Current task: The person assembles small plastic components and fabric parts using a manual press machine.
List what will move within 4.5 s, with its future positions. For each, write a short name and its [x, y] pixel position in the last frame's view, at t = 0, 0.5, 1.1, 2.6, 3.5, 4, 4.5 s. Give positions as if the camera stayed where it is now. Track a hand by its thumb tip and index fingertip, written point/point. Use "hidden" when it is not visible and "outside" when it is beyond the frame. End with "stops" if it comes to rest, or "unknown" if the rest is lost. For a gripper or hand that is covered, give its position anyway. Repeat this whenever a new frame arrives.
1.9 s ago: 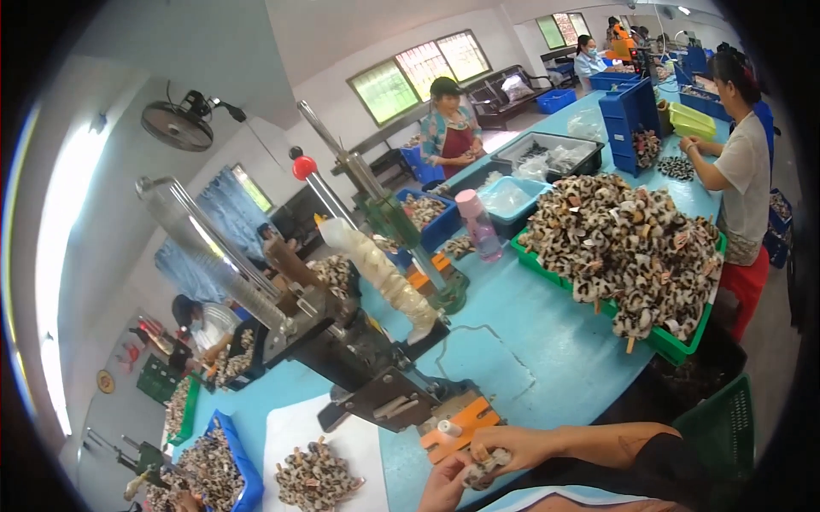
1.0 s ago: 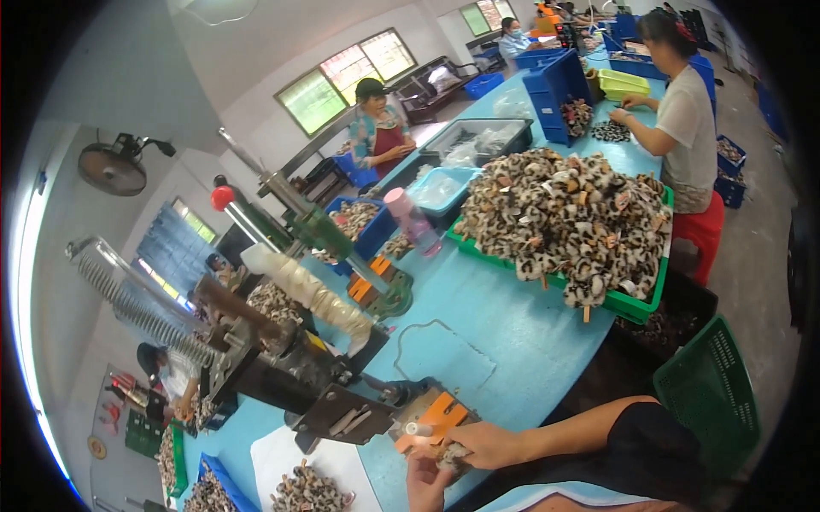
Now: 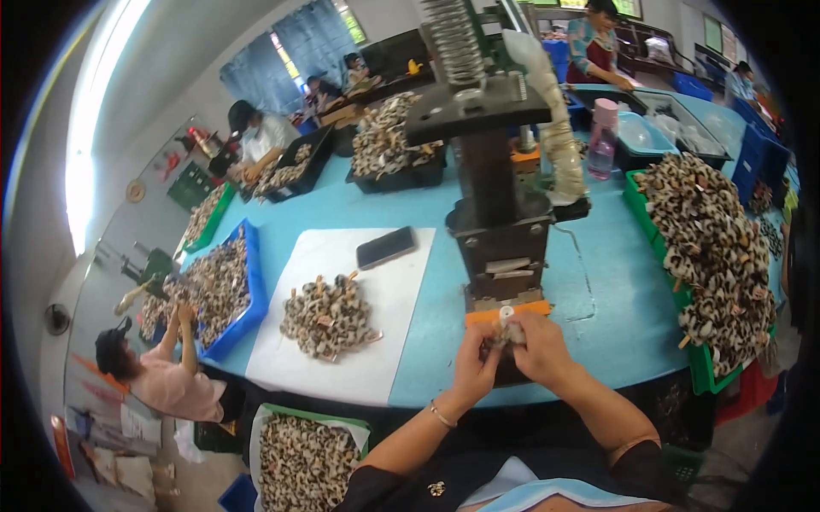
spotted plush fabric piece: [506, 335] [524, 337] [520, 340] [526, 327] [525, 319] [460, 335] [324, 319]
left hand: [500, 348]/[496, 336] [503, 316]/[499, 305] [496, 328]/[501, 324] [517, 332]/[508, 310] [518, 323]/[501, 302] [450, 356]/[449, 350] [323, 326]/[313, 315]
right hand: [515, 340]/[513, 322] [517, 322]/[513, 304] [522, 322]/[524, 313] [597, 177]/[619, 143] [599, 97]/[573, 96] [529, 353]/[526, 338] [626, 276]/[630, 277]

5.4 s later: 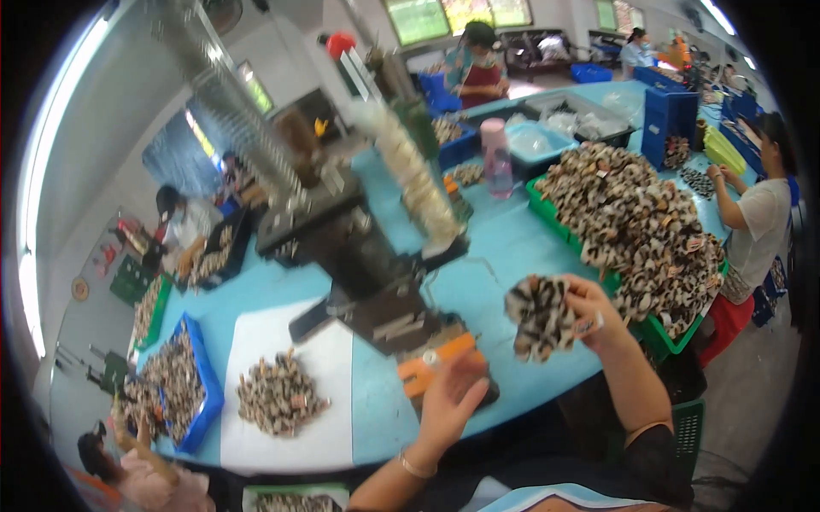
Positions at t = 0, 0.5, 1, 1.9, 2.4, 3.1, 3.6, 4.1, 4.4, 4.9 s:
spotted plush fabric piece: [541, 316] [460, 402] [451, 379] [447, 372] [446, 374] [448, 364] [447, 365] [440, 372] [434, 373] [441, 384]
tape-wrapped press lever with red knob: [400, 151] [400, 151] [400, 151] [400, 151] [400, 151] [408, 136] [428, 163] [393, 151] stops
left hand: [485, 386]/[471, 353] [438, 386]/[446, 378] [425, 369]/[437, 361] [431, 358]/[429, 349] [449, 361]/[441, 353] [454, 355]/[441, 348] [452, 357]/[434, 350] [419, 364]/[423, 374] [418, 363]/[420, 361] [433, 387]/[427, 380]
right hand: [560, 295]/[550, 291] [471, 391]/[456, 386] [451, 361]/[450, 354] [457, 360]/[437, 337] [437, 348]/[438, 343] [384, 80]/[376, 101] [419, 95]/[414, 84] [442, 342]/[439, 338] [448, 357]/[450, 358] [443, 394]/[443, 374]

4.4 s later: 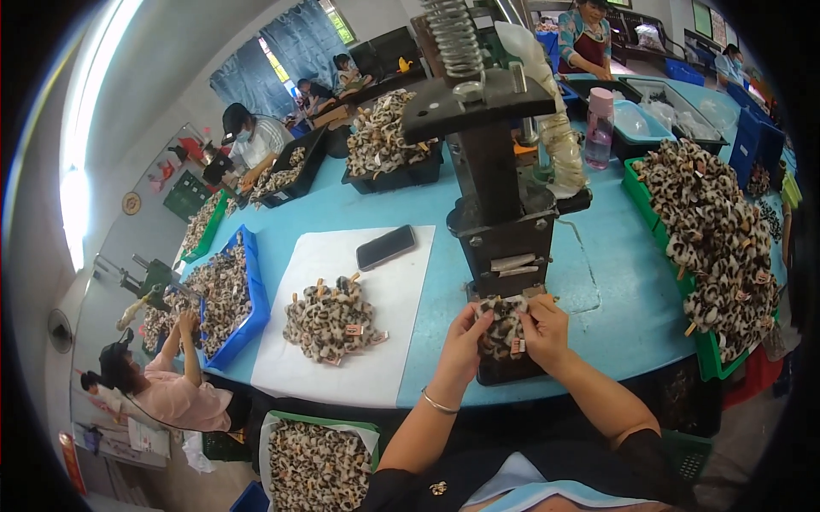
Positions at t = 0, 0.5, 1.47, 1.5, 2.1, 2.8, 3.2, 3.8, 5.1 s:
spotted plush fabric piece: [505, 326] [513, 340] [509, 368] [509, 367] [518, 331] [523, 331] [521, 327] [526, 321] [501, 320]
left hand: [493, 312]/[494, 311] [504, 341]/[500, 332] [514, 381]/[503, 370] [515, 379]/[505, 369] [503, 313]/[495, 302] [518, 328]/[507, 313] [515, 324]/[505, 310] [518, 320]/[510, 305] [484, 302]/[490, 302]
right hand: [523, 313]/[524, 315] [514, 350]/[518, 329] [527, 373]/[525, 361] [527, 372]/[524, 360] [517, 320]/[518, 298] [518, 308]/[515, 297] [514, 300]/[509, 298] [509, 23]/[506, 33] [500, 309]/[508, 309]

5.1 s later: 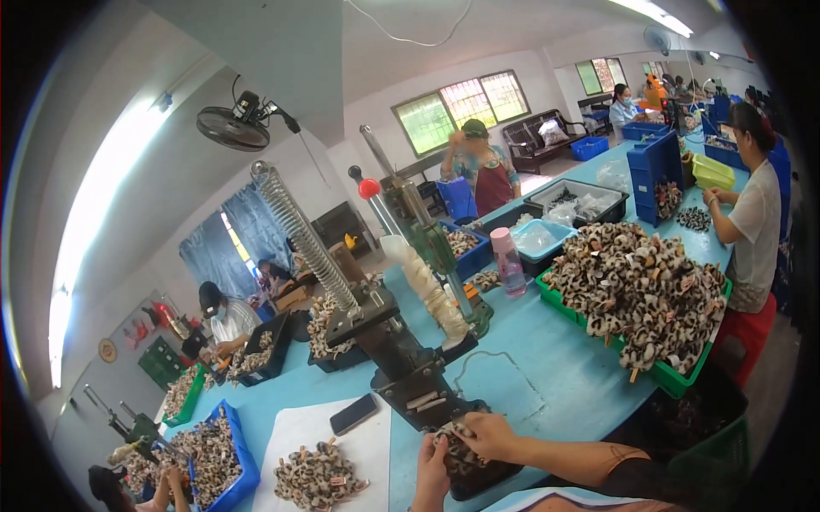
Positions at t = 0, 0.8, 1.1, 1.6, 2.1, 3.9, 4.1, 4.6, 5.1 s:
spotted plush fabric piece: [461, 447] [474, 476] [483, 480] [471, 457] [479, 447] [485, 433] [483, 437] [480, 433] [477, 444]
tape-wrapped press lever with red knob: [413, 269] [413, 269] [413, 269] [413, 269] [413, 269] [432, 268] [451, 350] [425, 258] hidden
left hand: [443, 438]/[448, 437] [452, 474]/[453, 469] [466, 474]/[469, 475] [454, 455]/[455, 456] [455, 438]/[449, 432] [474, 446]/[470, 435] [469, 448]/[465, 437] [470, 448]/[458, 428] [465, 462]/[452, 457]
right hand: [457, 438]/[465, 437] [473, 486]/[469, 466] [481, 494]/[479, 476] [483, 461]/[474, 447] [471, 440]/[476, 431] [402, 222]/[397, 223] [476, 325]/[476, 336] [460, 253]/[445, 254] [480, 439]/[478, 432]

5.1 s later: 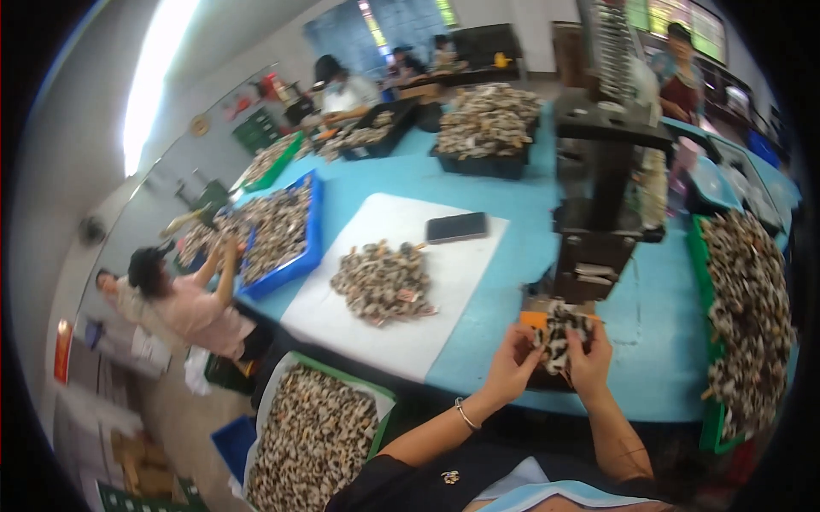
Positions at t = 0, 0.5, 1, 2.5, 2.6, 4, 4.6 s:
spotted plush fabric piece: [561, 337] [536, 360] [454, 326] hidden hidden hidden hidden
spotted plush fabric piece: hidden hidden hidden [772, 241] [751, 267] [574, 377] [554, 340]
left hand: [539, 348]/[532, 334] [521, 365]/[518, 364] [438, 320]/[442, 311] [504, 354]/[508, 340] [520, 361]/[523, 348] [556, 365]/[572, 350] [542, 330]/[549, 324]
right hand: [567, 334]/[570, 325] [537, 375]/[543, 360] [528, 378]/[535, 351] [786, 259]/[787, 250] [762, 284]/[760, 273] [587, 364]/[575, 359] [567, 331]/[572, 321]

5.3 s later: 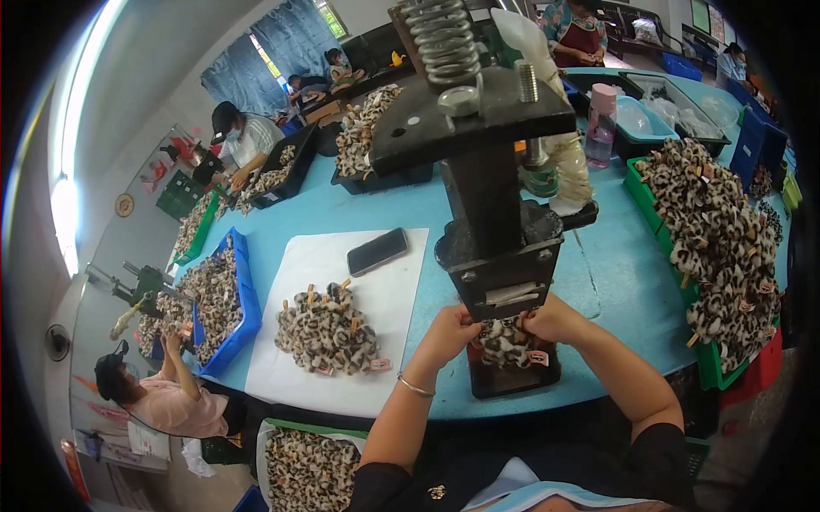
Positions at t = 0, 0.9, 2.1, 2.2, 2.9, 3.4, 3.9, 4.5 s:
spotted plush fabric piece: [509, 340] [508, 337] [511, 328] [515, 323] [504, 331] [494, 358] [510, 370] [498, 386]
tape-wrapped press lever with red knob: [545, 79] [545, 79] [649, 282] [650, 139] [539, 73] stops
left hand: [483, 324]/[485, 310] [515, 333]/[509, 321] [518, 328]/[503, 310] [521, 323]/[505, 306] [485, 314]/[490, 317] [485, 356]/[473, 354] [505, 373]/[495, 362] [503, 396]/[497, 384]
right hand: [522, 318]/[517, 311] [508, 319]/[506, 314] [713, 291]/[690, 309] [675, 101]/[646, 71] [504, 313]/[504, 322] [491, 374]/[500, 345] [517, 387]/[516, 364] [520, 388]/[516, 375]

